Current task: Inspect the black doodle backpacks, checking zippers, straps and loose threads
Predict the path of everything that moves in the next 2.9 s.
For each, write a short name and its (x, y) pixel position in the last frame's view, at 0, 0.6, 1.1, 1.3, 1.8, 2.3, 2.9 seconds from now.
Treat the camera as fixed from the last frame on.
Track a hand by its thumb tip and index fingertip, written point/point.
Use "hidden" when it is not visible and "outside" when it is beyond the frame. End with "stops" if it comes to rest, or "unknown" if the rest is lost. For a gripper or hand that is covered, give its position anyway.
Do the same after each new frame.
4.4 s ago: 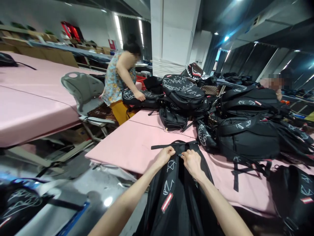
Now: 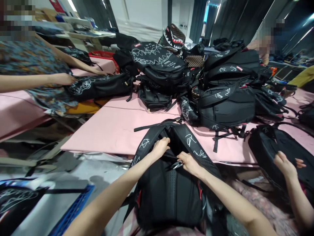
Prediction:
small metal thread snips: (179, 164) (184, 146) hidden hidden hidden (179, 146) (182, 167)
left hand: (168, 149)/(169, 144) (169, 148)/(169, 151) (167, 149)/(168, 152) (166, 149)/(167, 151) (169, 145)/(170, 147) (171, 144)/(172, 147) (169, 147)/(163, 149)
right hand: (180, 161)/(176, 161) (181, 147)/(179, 144) (173, 143)/(173, 142) (172, 142)/(171, 143) (176, 139)/(177, 133) (181, 145)/(178, 148) (183, 162)/(184, 166)

